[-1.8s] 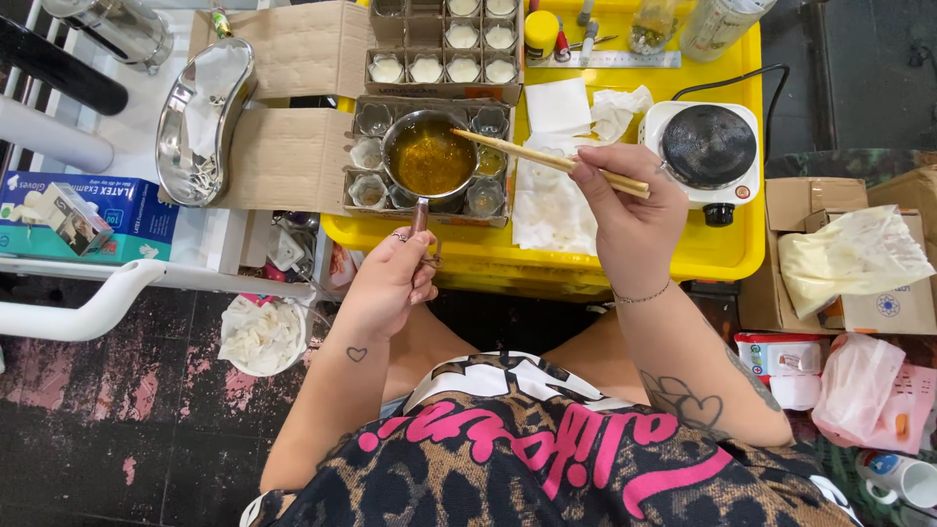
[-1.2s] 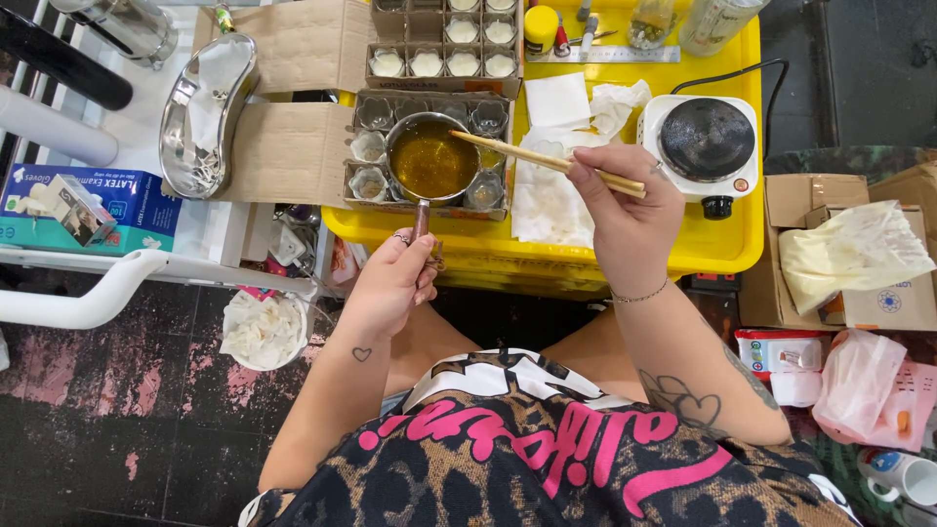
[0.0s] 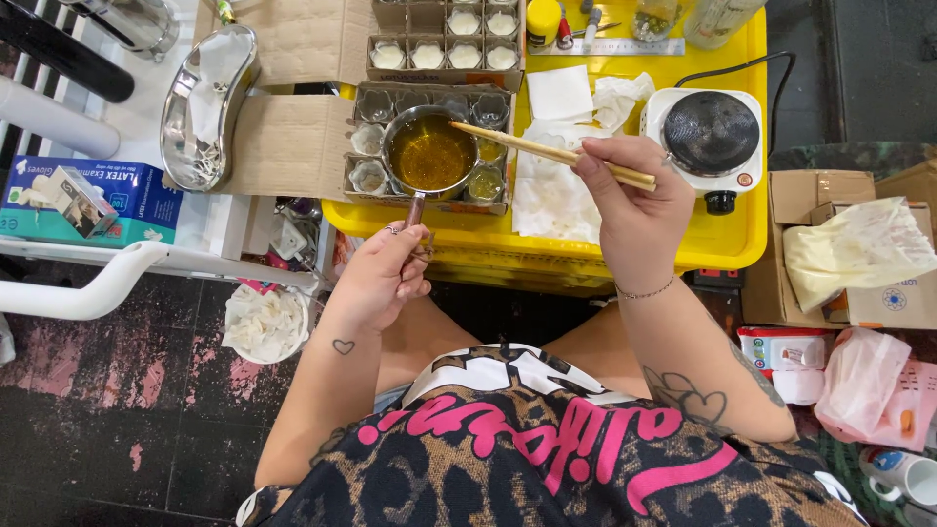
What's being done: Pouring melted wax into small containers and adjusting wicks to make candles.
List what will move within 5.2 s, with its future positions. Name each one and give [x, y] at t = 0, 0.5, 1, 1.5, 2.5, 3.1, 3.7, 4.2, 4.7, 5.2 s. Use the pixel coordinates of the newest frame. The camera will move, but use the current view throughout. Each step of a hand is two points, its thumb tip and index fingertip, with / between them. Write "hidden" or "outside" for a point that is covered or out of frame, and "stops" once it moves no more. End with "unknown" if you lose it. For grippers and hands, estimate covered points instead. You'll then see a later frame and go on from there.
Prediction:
small steel saucepan with brown handle: [429, 152] [392, 152] [383, 150] [384, 150] [382, 125] [383, 118] [392, 105] [426, 100] [429, 91] [428, 89]
pair of wooden chopsticks: [552, 154] [525, 151] [513, 153] [515, 154] [514, 137] [531, 135] [575, 133] [616, 129] [622, 138] [623, 139]
left hand: [414, 228]/[420, 239] [389, 232]/[391, 245] [385, 230]/[387, 241] [385, 228]/[386, 237] [392, 197]/[391, 200] [383, 190]/[390, 201] [388, 177]/[396, 188] [441, 168]/[439, 183] [452, 161]/[451, 172] [452, 156]/[452, 168]
right hand: [580, 163]/[587, 150] [551, 159]/[560, 146] [542, 161]/[547, 148] [542, 163]/[548, 148] [541, 144]/[547, 129] [564, 142]/[570, 128] [600, 139]/[612, 123] [661, 145]/[674, 126] [667, 154]/[682, 134] [668, 155]/[680, 139]

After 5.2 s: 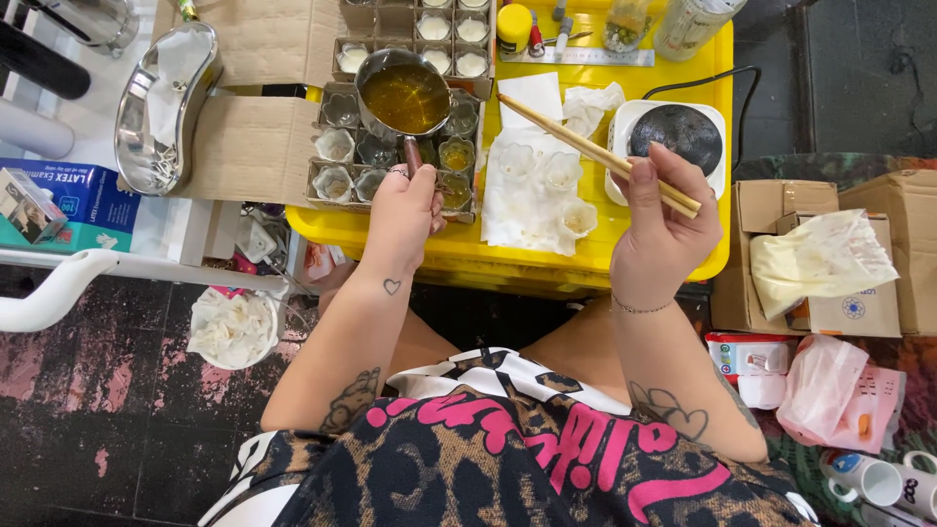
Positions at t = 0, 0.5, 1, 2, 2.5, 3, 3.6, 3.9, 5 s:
small steel saucepan with brown handle: [404, 95] [403, 93] [403, 94] [368, 102] [364, 97] [361, 96] [362, 98] [399, 101] [450, 146]
pair of wooden chopsticks: [599, 152] [599, 152] [599, 155] [588, 159] [588, 160] [589, 160] [588, 160] [567, 141] [504, 177]
left hand: [430, 164]/[430, 176] [432, 163]/[432, 175] [431, 163]/[430, 176] [399, 174]/[398, 188] [399, 164]/[398, 177] [397, 163]/[398, 178] [394, 165]/[390, 180] [401, 191]/[407, 203] [447, 238]/[450, 242]
right hand: [643, 169]/[654, 153] [646, 171]/[657, 153] [646, 172]/[657, 156] [637, 177]/[645, 159] [639, 178]/[647, 160] [640, 178]/[648, 160] [638, 178]/[648, 159] [621, 155]/[638, 133] [503, 174]/[494, 162]

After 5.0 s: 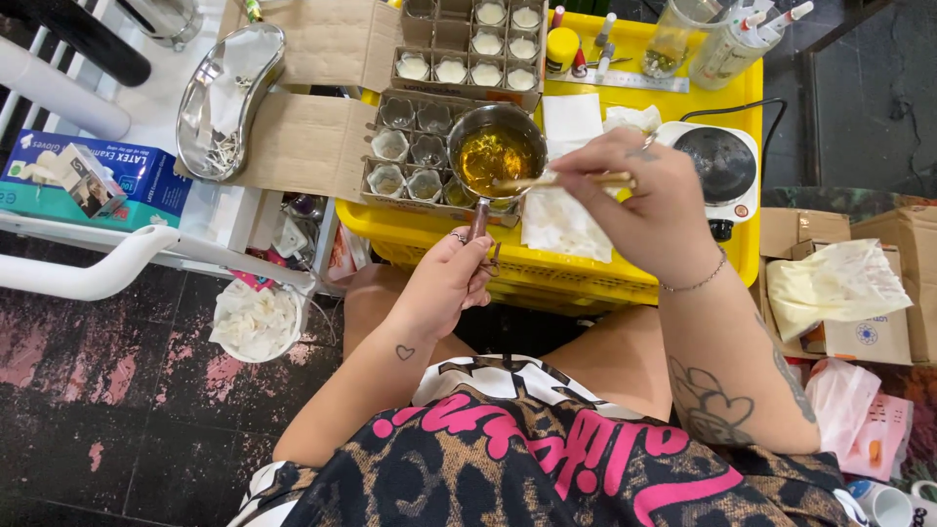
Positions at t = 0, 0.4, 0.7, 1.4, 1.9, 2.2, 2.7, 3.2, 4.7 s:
small steel saucepan with brown handle: [496, 154] [500, 156] [502, 160] [504, 162] [501, 168] [469, 161] [357, 137] [357, 124] [375, 116]
pair of wooden chopsticks: [562, 181] [574, 182] [559, 170] [571, 206] [547, 212] [526, 169] [452, 125] [460, 115] [486, 108]
left hand: [486, 241]/[486, 246] [488, 244]/[488, 251] [490, 244]/[489, 251] [493, 249]/[491, 255] [489, 252]/[489, 258] [464, 249]/[463, 252] [376, 217]/[379, 227] [383, 199]/[383, 208] [401, 187]/[401, 199]
right hand: [561, 179]/[556, 167] [564, 173]/[560, 159] [554, 179]/[548, 164] [571, 212]/[562, 200] [544, 225]/[528, 216] [532, 185]/[523, 174] [463, 130]/[452, 106] [474, 110]/[468, 87] [507, 104]/[504, 77]

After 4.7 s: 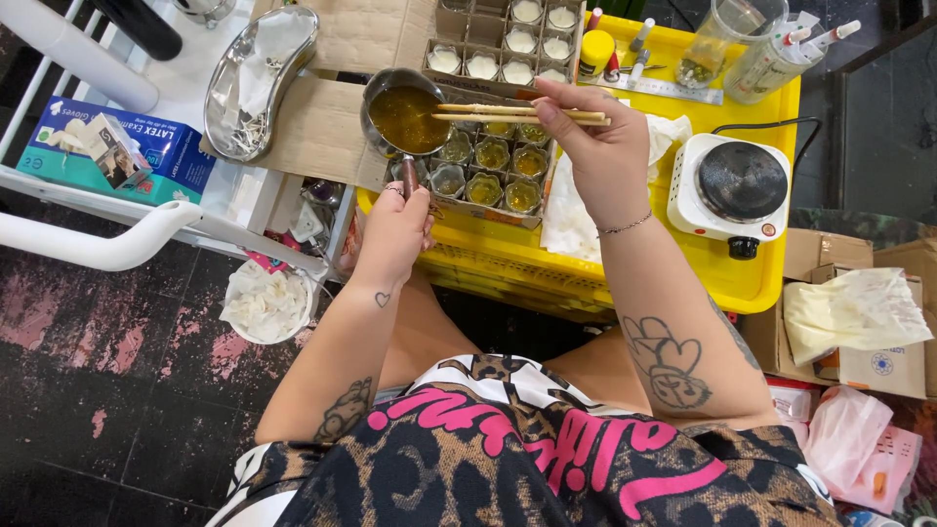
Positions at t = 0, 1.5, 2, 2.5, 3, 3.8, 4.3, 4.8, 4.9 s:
small steel saucepan with brown handle: [406, 114] [407, 92] [404, 87] [404, 88] [373, 87] [359, 91] stops
pair of wooden chopsticks: [521, 114] [519, 96] [519, 96] [522, 99] [494, 88] [489, 100] stops
left hand: [425, 187]/[423, 199] [438, 158]/[436, 169] [438, 155]/[436, 165] [431, 152]/[429, 161] [399, 153]/[396, 164] stops
right hand: [543, 112]/[542, 85] [541, 94]/[542, 67] [542, 94]/[543, 69] [545, 97]/[548, 73] [516, 86]/[517, 61] [510, 99]/[510, 77] stops

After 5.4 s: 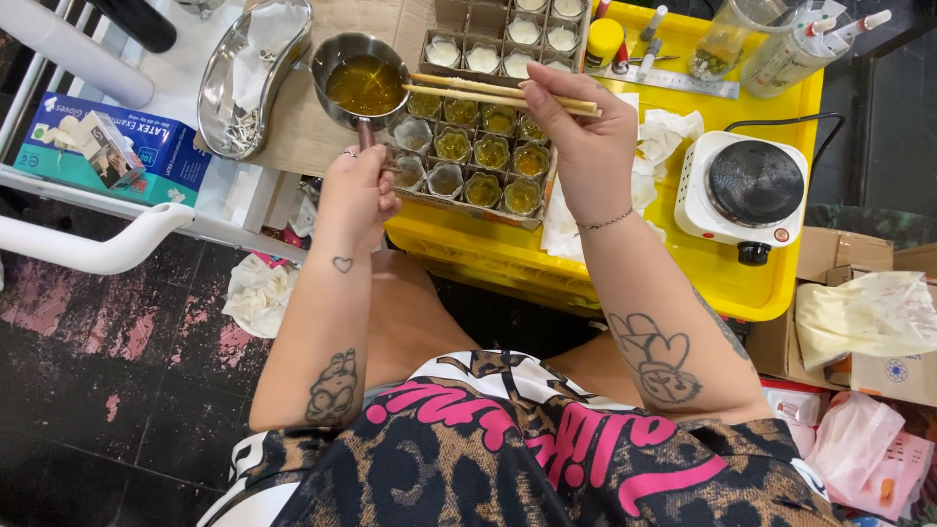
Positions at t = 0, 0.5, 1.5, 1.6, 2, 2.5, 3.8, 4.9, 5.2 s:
small steel saucepan with brown handle: [360, 79] [358, 102] [357, 103] [357, 101] [358, 102] [350, 97] [353, 132] [371, 119] [387, 129]
pair of wooden chopsticks: [502, 97] [499, 109] [500, 116] [501, 117] [501, 119] [507, 115] [513, 127] [529, 128] [527, 133]
left hand: [381, 145]/[379, 154] [363, 174]/[361, 185] [374, 174]/[373, 183] [375, 175]/[375, 182] [377, 176]/[375, 185] [359, 171]/[355, 182] [356, 214]/[359, 218] [372, 207]/[374, 206] [389, 216]/[389, 218]
right hand: [531, 93]/[531, 71] [534, 103]/[531, 82] [533, 113]/[531, 92] [533, 112]/[531, 92] [532, 114]/[529, 93] [542, 113]/[542, 90] [549, 123]/[550, 101] [569, 125]/[569, 104] [568, 128]/[567, 109]

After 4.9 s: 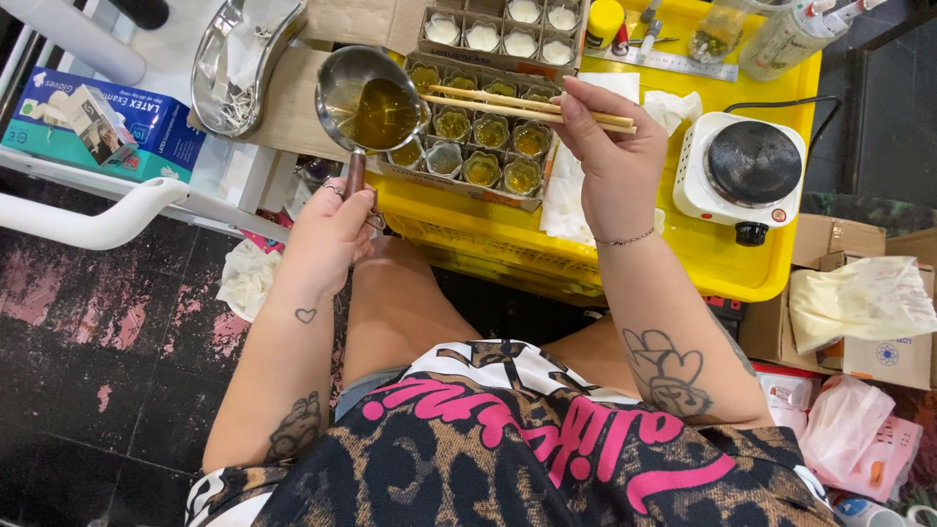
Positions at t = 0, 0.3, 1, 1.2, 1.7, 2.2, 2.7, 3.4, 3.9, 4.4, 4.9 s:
small steel saucepan with brown handle: [369, 101] [386, 112] [397, 122] [399, 121] [393, 117] [374, 102] [388, 104] stops
pair of wooden chopsticks: [530, 110] [528, 115] [528, 121] [528, 123] [527, 123] [556, 127] [503, 168] [492, 167] stops
left hand: [370, 192]/[372, 191] [388, 201]/[387, 203] [402, 213]/[401, 212] [403, 213]/[403, 215] [399, 206]/[398, 208] [376, 189]/[373, 200] [385, 191]/[386, 206] stops
right hand: [570, 106]/[570, 85] [569, 109]/[568, 90] [567, 115]/[563, 96] [566, 117]/[563, 98] [565, 121]/[562, 99] [597, 126]/[600, 101] [505, 174]/[496, 155] [494, 171]/[482, 158] [498, 158]/[487, 144] [482, 165]/[473, 153] [487, 165]/[478, 153]

